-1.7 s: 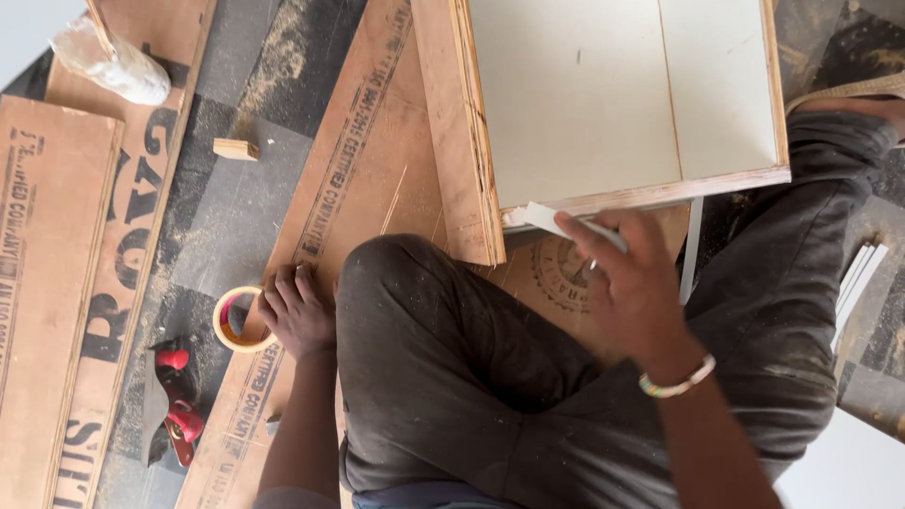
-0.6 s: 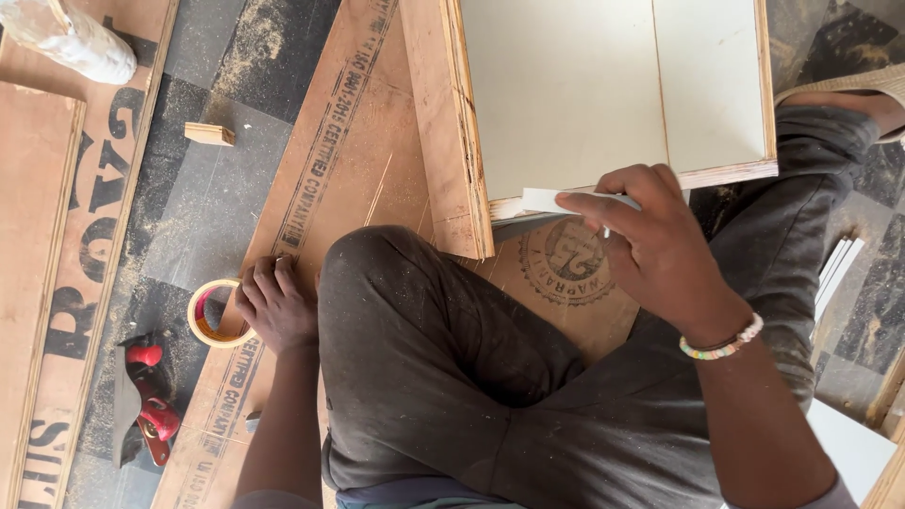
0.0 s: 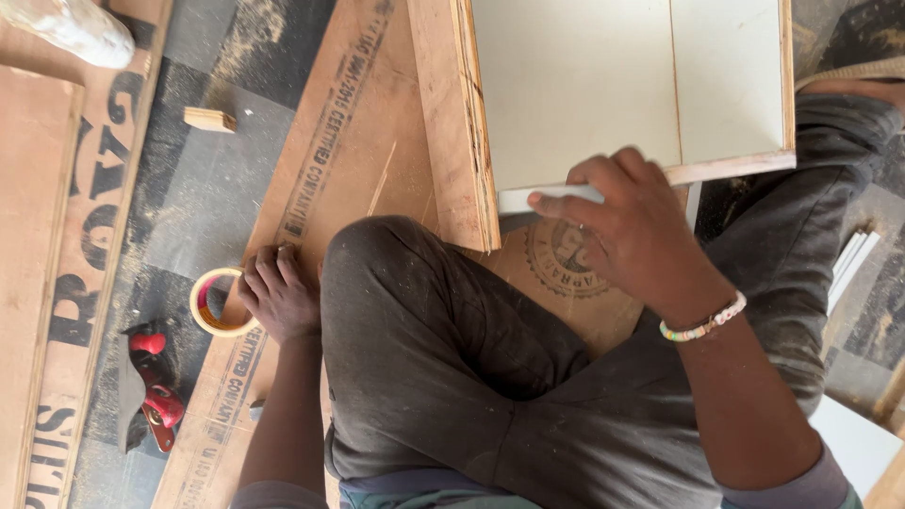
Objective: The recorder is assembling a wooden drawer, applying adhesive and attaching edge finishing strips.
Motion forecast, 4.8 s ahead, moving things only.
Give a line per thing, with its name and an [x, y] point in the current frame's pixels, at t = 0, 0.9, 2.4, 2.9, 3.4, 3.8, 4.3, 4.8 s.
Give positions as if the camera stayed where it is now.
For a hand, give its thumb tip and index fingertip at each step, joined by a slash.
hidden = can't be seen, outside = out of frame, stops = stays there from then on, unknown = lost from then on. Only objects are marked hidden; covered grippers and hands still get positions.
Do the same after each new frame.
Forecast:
small flat glue spreader strip: [549, 198] [559, 203] [529, 212] [588, 197] [546, 212] [604, 189] [605, 209] [626, 182]
left hand: [322, 261]/[283, 248] [320, 258]/[284, 248] [316, 257]/[279, 245] [298, 257]/[276, 244] [295, 257]/[278, 242] [304, 252]/[280, 240] stops
right hand: [589, 223]/[535, 202] [574, 229]/[563, 190] [526, 253]/[522, 211] [563, 229]/[591, 185] [532, 260]/[541, 214] [584, 234]/[597, 182] [581, 239]/[609, 195] [611, 228]/[619, 174]

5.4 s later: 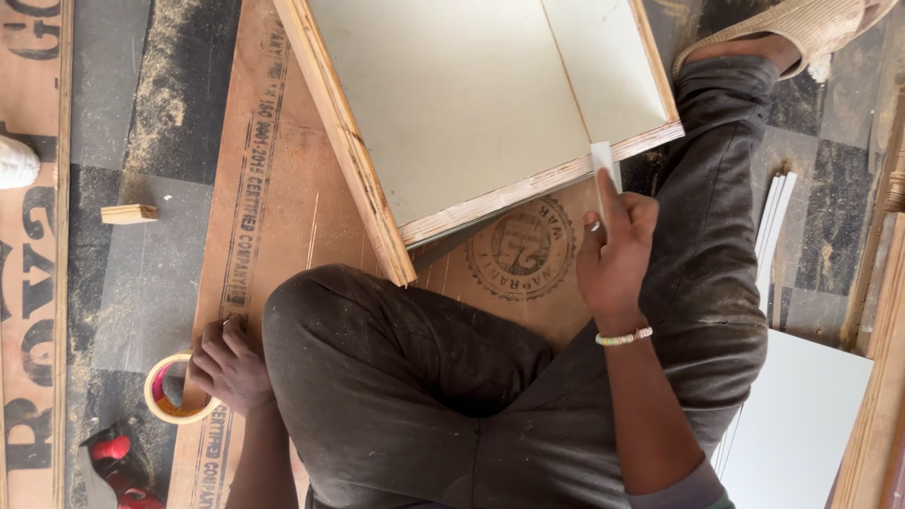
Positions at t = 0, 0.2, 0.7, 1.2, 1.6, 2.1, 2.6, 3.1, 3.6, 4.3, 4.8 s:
small flat glue spreader strip: [605, 181] [510, 221] [610, 176] [708, 143] [699, 141] [664, 157] [620, 185] [498, 246] [427, 274] [421, 279] [415, 279]
left hand: [263, 322]/[229, 325] [254, 323]/[227, 327] [248, 325]/[219, 327] [246, 328]/[228, 335] [246, 328]/[225, 334] [236, 333]/[223, 332] [247, 327]/[223, 328] [256, 332]/[225, 326] [268, 333]/[224, 326] stops
right hand: [591, 223]/[594, 174] [533, 253]/[526, 205] [623, 226]/[620, 168] [688, 175]/[702, 128] [682, 171]/[696, 126] [664, 187]/[671, 137] [615, 219]/[621, 170] [496, 279]/[501, 233] [455, 311]/[421, 266] [439, 319]/[417, 275] [437, 322]/[410, 277]

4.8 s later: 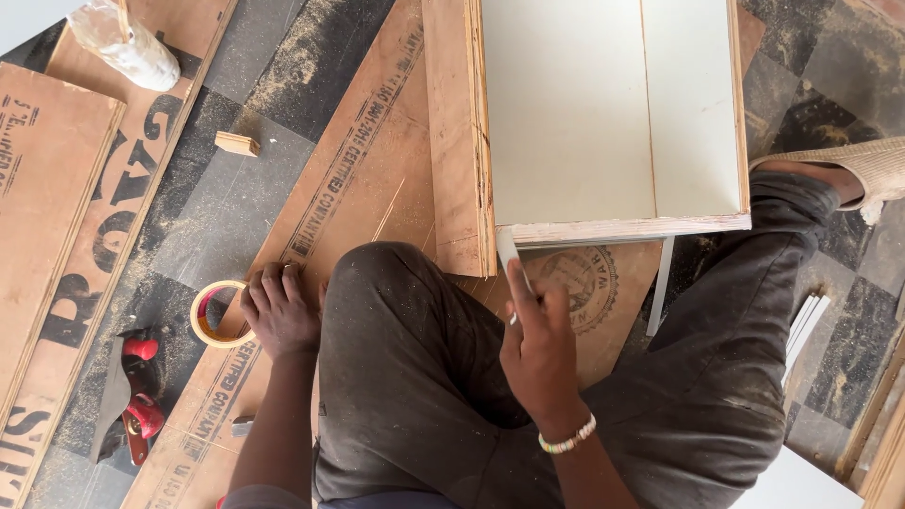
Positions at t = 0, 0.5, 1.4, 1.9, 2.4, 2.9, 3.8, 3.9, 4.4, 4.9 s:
small flat glue spreader strip: [513, 266] [534, 242] [626, 238] [732, 229] [722, 230] [705, 231] [540, 314] [476, 311] [187, 112] [131, 57]
left hand: [325, 285]/[289, 265] [323, 283]/[287, 265] [289, 275]/[272, 267] [287, 278]/[274, 273] [289, 277]/[275, 276] [284, 282]/[269, 280] [436, 332]/[416, 301] [505, 397]/[491, 355] [189, 174]/[217, 192] [83, 83]/[86, 95]
right hand: [517, 312]/[515, 261] [536, 285]/[537, 228] [639, 287]/[652, 229] [725, 256]/[754, 222] [719, 252]/[741, 219] [714, 260]/[733, 222] [570, 343]/[567, 334] [486, 351]/[490, 341] [433, 380]/[423, 343] [519, 359]/[514, 347]

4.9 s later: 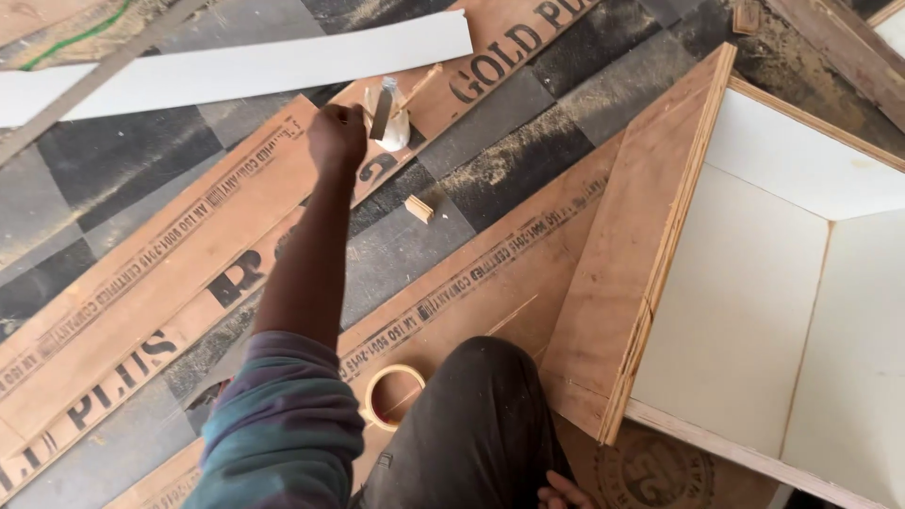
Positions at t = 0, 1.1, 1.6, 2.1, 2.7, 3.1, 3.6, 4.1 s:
wooden drawer with white lining: [756, 283] [756, 283] [837, 390] [807, 369] [784, 339] stops
long white edge strip: [621, 372] [621, 372] [677, 440] [699, 490] [847, 500] [825, 491] [812, 448] [791, 443]
left hand: [361, 110]/[357, 117] [665, 473]/[689, 442] [606, 386]/[627, 332] [602, 347]/[622, 296] [634, 350]/[663, 308] [664, 390]/[694, 358] [637, 350]/[658, 327] [636, 360]/[656, 333]
right hand: [551, 492]/[551, 479] outside [652, 467]/[653, 427] [682, 502]/[682, 480] outside outside [829, 487]/[836, 453] [817, 486]/[835, 459]

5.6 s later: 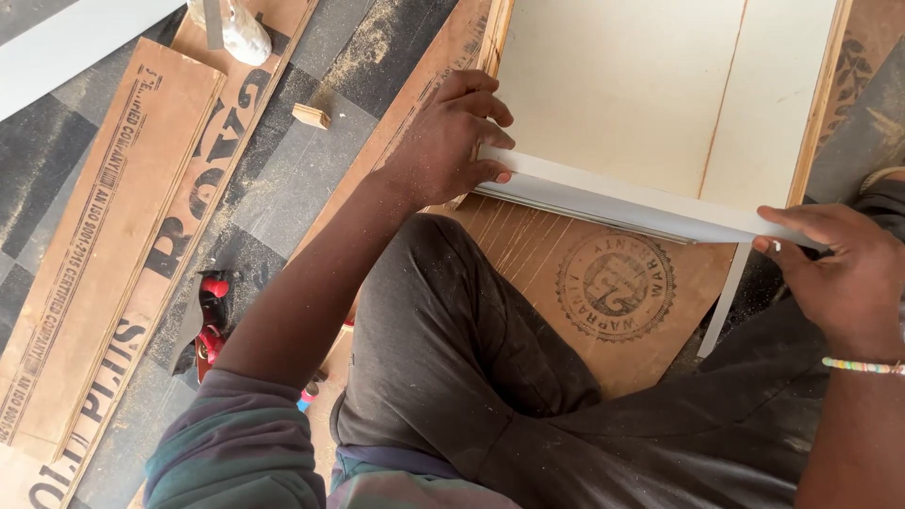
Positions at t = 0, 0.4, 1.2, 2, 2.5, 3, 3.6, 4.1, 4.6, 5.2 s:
wooden drawer with white lining: [651, 92] [651, 92] [651, 92] [651, 92] [651, 92] [651, 92] [651, 92] [598, 60] [563, 100] [563, 100]
long white edge strip: [658, 198] [664, 191] [647, 175] [626, 168] [626, 168] [626, 168] [626, 168] [536, 184] [533, 170] [533, 170]
left hand: [505, 184]/[509, 147] [507, 162]/[513, 141] [510, 159]/[510, 134] [523, 156]/[511, 91] [556, 281]/[577, 244] [551, 331]/[585, 339] [489, 183]/[411, 97] [402, 141]/[369, 68] [578, 238]/[592, 187] [572, 310]/[573, 257]
right hand: [762, 238]/[775, 214] [762, 238]/[778, 211] [712, 245]/[726, 179] [627, 237]/[671, 199] [544, 368]/[567, 281] [532, 455]/[578, 376] [770, 250]/[824, 233] [659, 271]/[673, 268] [668, 267]/[690, 242] [560, 325]/[593, 256]

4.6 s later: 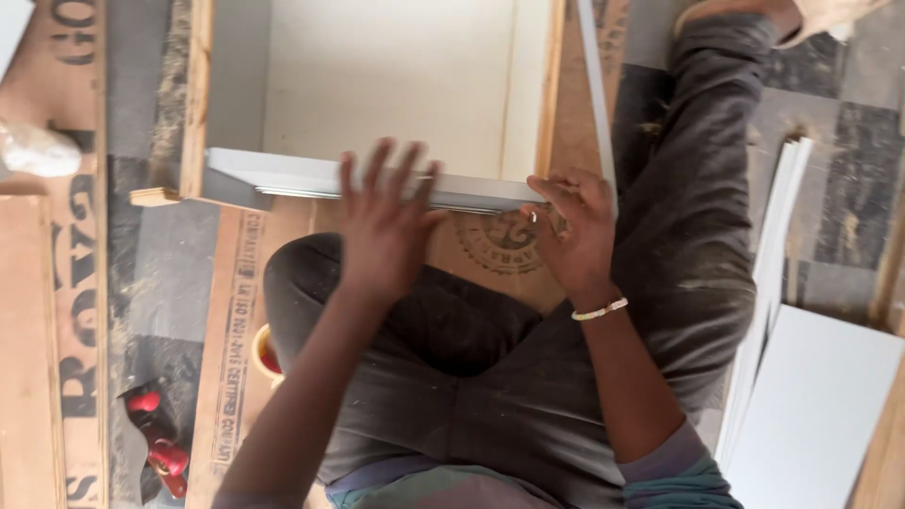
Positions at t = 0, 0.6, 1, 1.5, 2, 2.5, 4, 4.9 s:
wooden drawer with white lining: [375, 78] [375, 78] [375, 78] [375, 78] [394, 81] [465, 54] [513, 98] [513, 98]
long white edge strip: [379, 174] [379, 174] [379, 174] [379, 174] [383, 184] [482, 156] [549, 170] [549, 170]
roll of masking tape: [269, 353] [269, 353] [269, 353] [209, 359] [475, 298] [516, 276] [441, 267] [432, 267]
left hand: [443, 213]/[429, 163] [443, 286]/[433, 236] [271, 362]/[244, 334] [240, 382]/[228, 368] [245, 226]/[149, 198] [337, 195]/[310, 174] [437, 176]/[424, 170] [432, 209]/[423, 199]
right hand: [528, 206]/[533, 178] [429, 306]/[443, 229] [438, 318]/[451, 260] [359, 382]/[351, 346] [462, 324]/[487, 272] [518, 305]/[545, 249] [440, 224]/[442, 227] [428, 224]/[434, 223]

